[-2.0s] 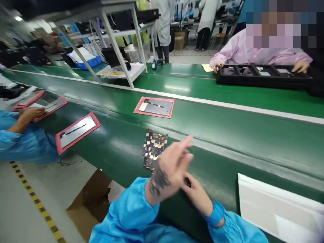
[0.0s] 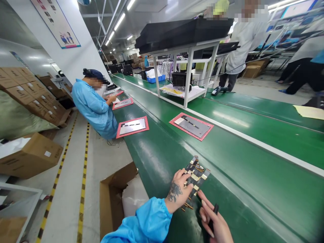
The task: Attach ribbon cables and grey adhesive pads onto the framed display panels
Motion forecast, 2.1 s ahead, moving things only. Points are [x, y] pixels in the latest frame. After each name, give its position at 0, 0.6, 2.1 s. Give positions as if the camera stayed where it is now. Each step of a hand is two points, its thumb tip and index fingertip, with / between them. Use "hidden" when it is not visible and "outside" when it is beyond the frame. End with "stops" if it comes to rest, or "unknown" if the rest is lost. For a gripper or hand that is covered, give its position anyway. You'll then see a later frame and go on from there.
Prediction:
left hand: [190, 186]/[192, 175] [188, 176]/[188, 170] [181, 173]/[186, 171]

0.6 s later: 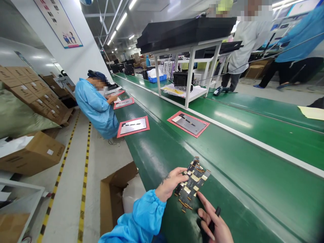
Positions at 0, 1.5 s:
left hand: [188, 177]/[188, 171] [181, 173]/[186, 171]

